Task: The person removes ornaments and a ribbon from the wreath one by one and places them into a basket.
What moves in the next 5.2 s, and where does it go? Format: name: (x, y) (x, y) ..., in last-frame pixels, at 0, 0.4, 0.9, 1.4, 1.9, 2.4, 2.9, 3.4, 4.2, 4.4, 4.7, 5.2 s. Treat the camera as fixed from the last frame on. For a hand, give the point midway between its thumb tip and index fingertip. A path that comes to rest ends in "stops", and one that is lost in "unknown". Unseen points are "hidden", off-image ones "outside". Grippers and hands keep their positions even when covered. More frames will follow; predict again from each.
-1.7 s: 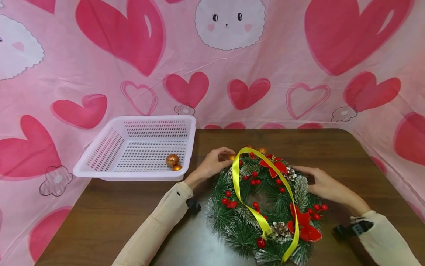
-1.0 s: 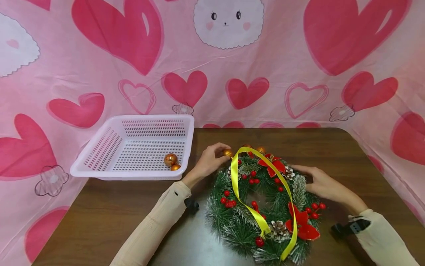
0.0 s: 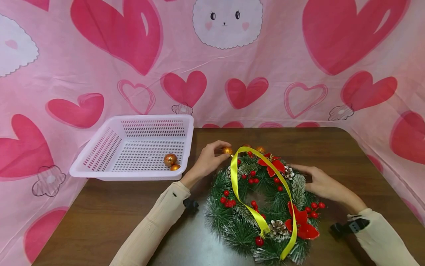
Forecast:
small gold ball ornament: (228, 151) (228, 150) (226, 148) (221, 143) (214, 136) (203, 130) (182, 132) (166, 135) (154, 137) (154, 138) (152, 140) (155, 146)
left hand: (230, 151) (231, 150) (229, 149) (223, 143) (216, 135) (205, 128) (183, 130) (166, 132) (155, 135) (154, 137) (153, 139) (156, 145)
right hand: (295, 178) (295, 178) (294, 177) (296, 178) (294, 177) (295, 176) (305, 179) (305, 185) stops

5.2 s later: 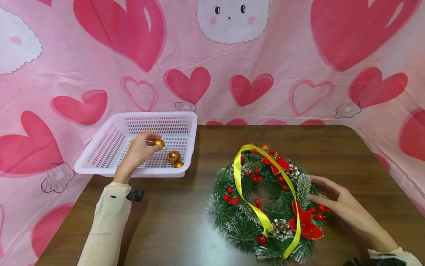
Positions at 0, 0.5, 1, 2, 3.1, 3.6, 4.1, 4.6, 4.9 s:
small gold ball ornament: (159, 143) (161, 160) stops
left hand: (159, 143) (160, 144) (171, 143) (207, 137) (239, 138) (244, 140) (247, 138) (250, 147) (250, 143)

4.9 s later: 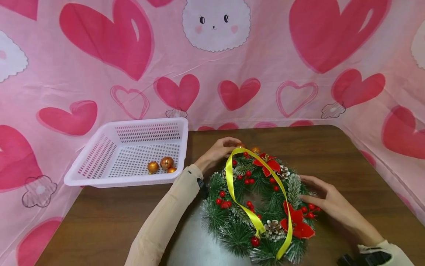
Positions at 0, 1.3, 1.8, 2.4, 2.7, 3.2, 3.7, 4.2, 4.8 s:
large shiny copper ball ornament: (239, 146) (236, 141) (234, 141) (221, 137) (217, 134) (212, 136) (195, 137) (168, 140) (147, 139)
left hand: (241, 146) (234, 138) (233, 138) (219, 134) (214, 131) (208, 133) (190, 136) (161, 140) (139, 138)

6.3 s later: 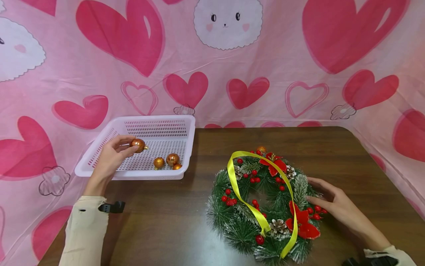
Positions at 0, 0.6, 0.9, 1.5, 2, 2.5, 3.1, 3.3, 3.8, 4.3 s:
large shiny copper ball ornament: (137, 146) (139, 149) (130, 166) stops
left hand: (134, 142) (136, 145) (135, 144) (143, 141) (164, 137) (192, 129) (219, 126) (226, 126) (247, 129) (250, 139)

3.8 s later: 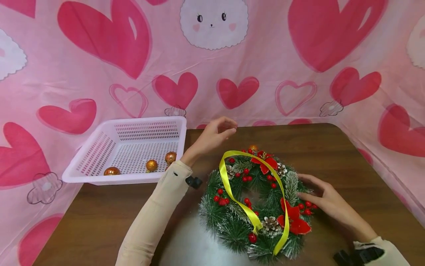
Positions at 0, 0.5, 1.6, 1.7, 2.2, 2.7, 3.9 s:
small gold ball ornament: (253, 149) (253, 149) (253, 149) (251, 148) (245, 144) (241, 140) (232, 130)
left hand: (237, 129) (241, 138) (251, 144) (251, 144) (248, 144) (243, 139) (234, 129)

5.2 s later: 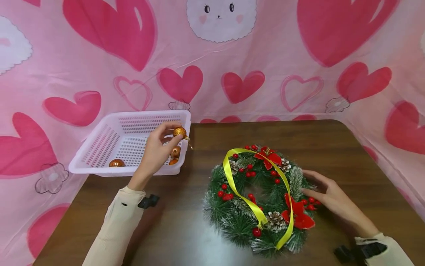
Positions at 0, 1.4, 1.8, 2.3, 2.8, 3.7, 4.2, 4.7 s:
small gold ball ornament: (179, 133) (156, 139) (157, 141) hidden hidden hidden hidden hidden
left hand: (180, 131) (155, 137) (156, 139) (156, 138) (180, 141) (238, 187) (241, 204) (237, 196)
right hand: (303, 181) (302, 182) (302, 182) (302, 181) (310, 174) (285, 203) (288, 206) (285, 202)

